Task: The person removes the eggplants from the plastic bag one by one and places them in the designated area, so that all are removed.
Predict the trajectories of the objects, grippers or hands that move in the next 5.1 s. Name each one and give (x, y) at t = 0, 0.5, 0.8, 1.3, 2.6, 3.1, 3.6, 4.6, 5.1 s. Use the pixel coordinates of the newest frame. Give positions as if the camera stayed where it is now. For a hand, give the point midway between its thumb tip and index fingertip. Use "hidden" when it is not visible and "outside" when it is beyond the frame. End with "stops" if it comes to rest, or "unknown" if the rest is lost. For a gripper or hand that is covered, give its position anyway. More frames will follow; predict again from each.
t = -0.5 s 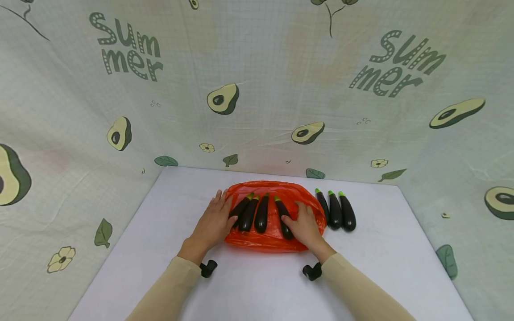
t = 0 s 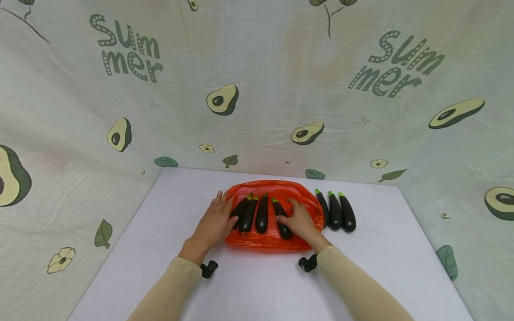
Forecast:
dark purple eggplant with green stem: (282, 219) (281, 219) (284, 215) (290, 211) (314, 201) (330, 198) (357, 195) (366, 208) (364, 211)
right hand: (284, 209) (281, 212) (285, 209) (292, 205) (319, 195) (336, 192) (363, 190) (373, 202) (370, 205)

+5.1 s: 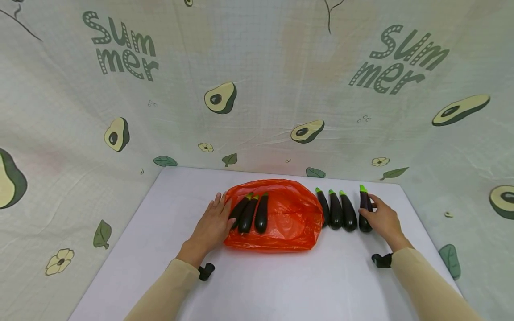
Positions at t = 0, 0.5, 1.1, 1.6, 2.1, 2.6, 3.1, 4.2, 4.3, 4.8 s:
right hand: (371, 204) (369, 206) (368, 207) (369, 205) (363, 200) (344, 193) (315, 192) (266, 198) (265, 198) (260, 201)

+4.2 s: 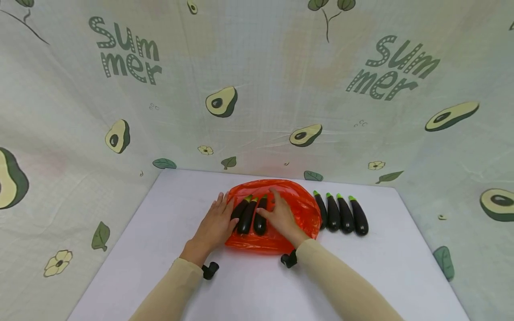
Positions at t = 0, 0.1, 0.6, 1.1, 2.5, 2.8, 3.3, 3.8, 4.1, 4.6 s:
dark purple eggplant with green stem: (261, 216) (261, 216) (261, 216) (265, 216) (284, 215) (287, 212) (295, 211) (306, 209) (318, 206) (347, 201)
right hand: (265, 200) (264, 200) (259, 203) (265, 208) (285, 208) (290, 206) (298, 204) (310, 202) (323, 199) (352, 193)

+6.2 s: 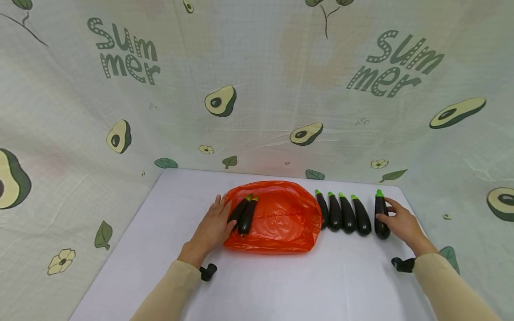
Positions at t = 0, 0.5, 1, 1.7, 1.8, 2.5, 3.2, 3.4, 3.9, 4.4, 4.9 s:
right hand: (388, 208) (384, 209) (382, 210) (384, 211) (385, 210) (371, 197) (323, 194) (304, 196) (262, 203) (254, 206) (250, 208)

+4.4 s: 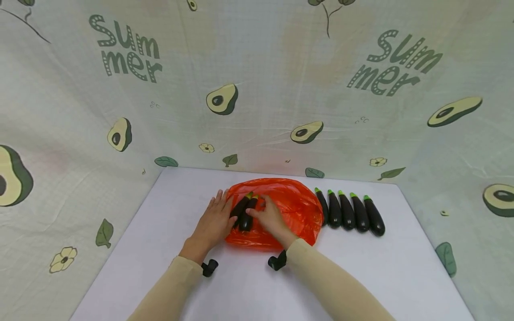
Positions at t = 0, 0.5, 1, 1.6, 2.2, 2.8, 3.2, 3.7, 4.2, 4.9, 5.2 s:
dark purple eggplant with green stem: (248, 214) (248, 214) (248, 214) (255, 213) (262, 212) (266, 211) (268, 211) (271, 209) (276, 209) (290, 209) (298, 210)
right hand: (255, 204) (251, 206) (250, 207) (258, 208) (263, 207) (267, 205) (269, 205) (273, 203) (277, 203) (292, 204) (302, 205)

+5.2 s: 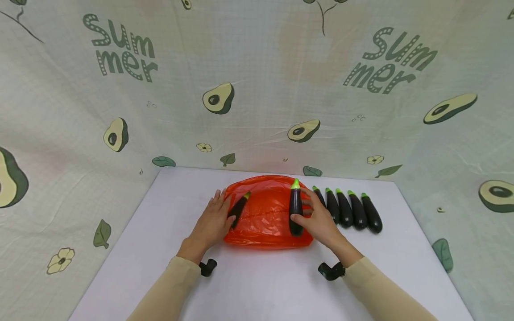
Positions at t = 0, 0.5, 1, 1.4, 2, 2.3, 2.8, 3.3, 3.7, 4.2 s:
dark purple eggplant with green stem: (296, 209) (320, 212) (342, 231) (346, 243) (345, 247) stops
right hand: (299, 203) (324, 207) (345, 225) (347, 237) (346, 241) (345, 238) (345, 238) (344, 240) (347, 237) (349, 228)

